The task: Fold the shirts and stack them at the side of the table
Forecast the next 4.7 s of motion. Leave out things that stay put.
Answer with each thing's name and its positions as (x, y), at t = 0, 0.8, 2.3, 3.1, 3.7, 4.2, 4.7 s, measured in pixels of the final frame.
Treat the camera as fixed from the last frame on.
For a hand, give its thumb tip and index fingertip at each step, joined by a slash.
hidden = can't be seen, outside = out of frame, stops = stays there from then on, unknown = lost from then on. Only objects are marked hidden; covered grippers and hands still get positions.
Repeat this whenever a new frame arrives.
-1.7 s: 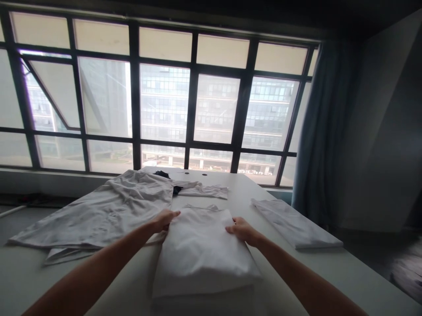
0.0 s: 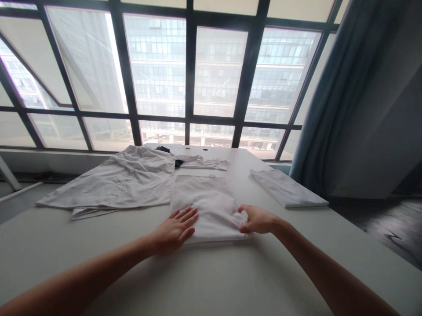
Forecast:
folded white shirt: (207, 206) (204, 208) (208, 223) (209, 221) (209, 221) (214, 224) (216, 223)
left hand: (195, 230)/(200, 216) (201, 236)/(201, 215) (192, 204)/(185, 195) (217, 245)/(222, 223) (222, 265)/(234, 237) (206, 229)/(214, 212) (189, 208)/(190, 196)
right hand: (241, 231)/(239, 212) (222, 214)/(224, 202) (204, 196)/(207, 187) (213, 198)/(212, 192) (213, 198)/(212, 191) (227, 195)/(231, 193) (233, 194)/(237, 199)

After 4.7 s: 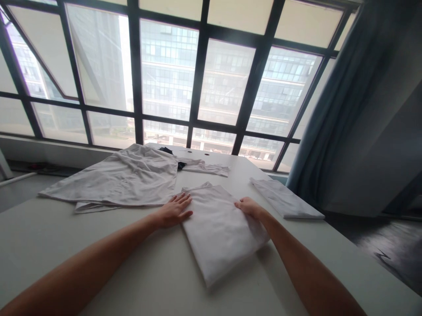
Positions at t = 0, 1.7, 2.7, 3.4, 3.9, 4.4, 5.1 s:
folded white shirt: (220, 228) (288, 199) stops
white button-up shirt: (123, 178) (123, 178) (165, 228) (159, 232) (156, 229) (208, 212) (200, 213)
left hand: (193, 212)/(194, 199) (177, 201)/(176, 195) (159, 198)/(158, 193) (148, 195)/(148, 193) (144, 189)/(146, 186) (165, 195)/(169, 184) (163, 196)/(162, 184)
right hand: (235, 201)/(239, 206) (252, 193)/(258, 190) (218, 189)/(223, 177) (216, 191)/(220, 185) (234, 170)/(231, 166) (251, 186)/(252, 178) (226, 230)/(223, 208)

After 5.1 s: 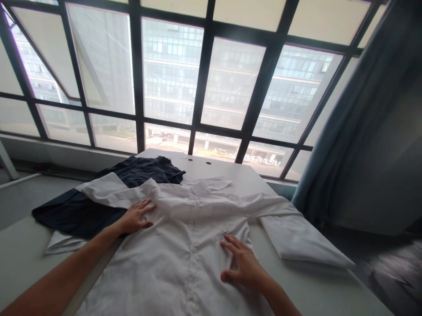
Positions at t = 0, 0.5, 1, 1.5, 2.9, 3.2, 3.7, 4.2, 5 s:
white button-up shirt: (193, 250) (194, 253) (193, 240) (185, 230) (188, 246) (188, 241) (188, 241) (188, 245) (187, 241)
left hand: (153, 223)/(154, 206) (149, 205)/(149, 204) (149, 191)/(151, 190) (152, 167)/(149, 161) (186, 226)/(181, 227) (190, 221)/(185, 225) (190, 220)/(187, 225) (192, 219)/(187, 226) (195, 217)/(189, 227)
right hand: (221, 280)/(220, 244) (225, 264)/(227, 255) (228, 202)/(229, 199) (224, 182)/(232, 174) (189, 224)/(191, 228) stops

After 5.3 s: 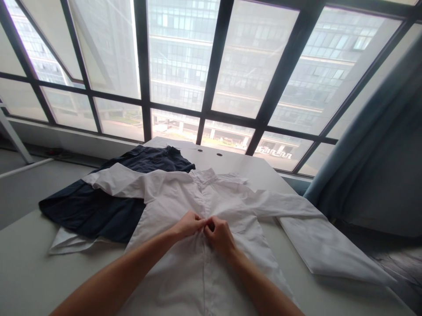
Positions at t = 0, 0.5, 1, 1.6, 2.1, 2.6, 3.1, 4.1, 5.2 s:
left hand: (213, 220)/(201, 231) (205, 222)/(200, 228) (207, 223)/(203, 231) (203, 222)/(203, 227) (203, 222)/(203, 225) (204, 221)/(202, 223) (204, 231)/(202, 225) (211, 209)/(204, 216) (209, 207)/(202, 215)
right hand: (205, 225)/(204, 228) (207, 223)/(206, 228) (207, 223)/(207, 227) (206, 224)/(206, 227) (207, 224)/(205, 227) (206, 220)/(210, 228) (209, 230)/(211, 232) (207, 210)/(207, 214) (203, 211)/(205, 214)

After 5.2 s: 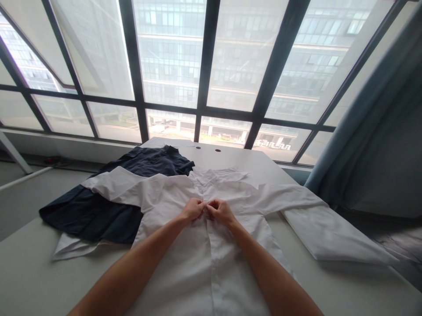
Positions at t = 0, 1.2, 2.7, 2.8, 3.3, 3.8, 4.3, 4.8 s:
white button-up shirt: (209, 248) (205, 257) (207, 250) stops
left hand: (210, 203)/(204, 211) (202, 200)/(204, 199) (187, 197)/(192, 182) (190, 195)/(193, 186) (197, 188)/(195, 190) (193, 193)/(195, 180) (196, 188)/(193, 186) (196, 199)/(195, 187)
right hand: (205, 206)/(207, 209) (212, 197)/(210, 196) (227, 197)/(219, 190) (222, 196)/(218, 192) (221, 186)/(227, 197) (225, 189)/(225, 191) (231, 188)/(231, 186) (231, 188)/(231, 183)

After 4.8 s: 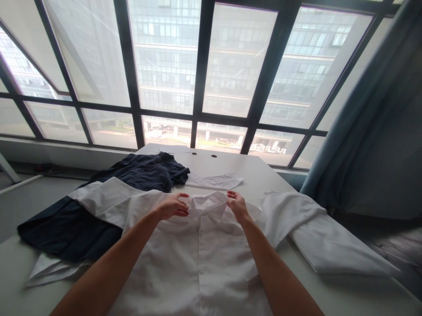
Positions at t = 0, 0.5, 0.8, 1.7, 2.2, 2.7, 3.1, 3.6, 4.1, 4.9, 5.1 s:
white button-up shirt: (200, 269) (201, 268) (201, 269) (200, 268) (201, 269) (200, 268) (200, 269) (200, 269) (200, 268) (199, 258) (198, 250)
left hand: (190, 209)/(189, 197) (195, 201)/(193, 191) (192, 197)/(198, 189) (195, 205)/(193, 203) (187, 197)/(188, 201) (213, 206)/(211, 205) (211, 211)/(212, 208) (216, 208)/(215, 208) (198, 198)/(198, 188) (163, 179)/(159, 179) (165, 170)/(161, 170)
right hand: (226, 197)/(226, 191) (200, 207)/(200, 206) (197, 211)/(199, 204) (221, 197)/(220, 196) (217, 204)/(218, 205) (222, 196)/(223, 193) (223, 197)/(225, 190) (217, 197)/(217, 198) (229, 189)/(225, 190) (245, 189)/(248, 190) (242, 180)/(244, 179)

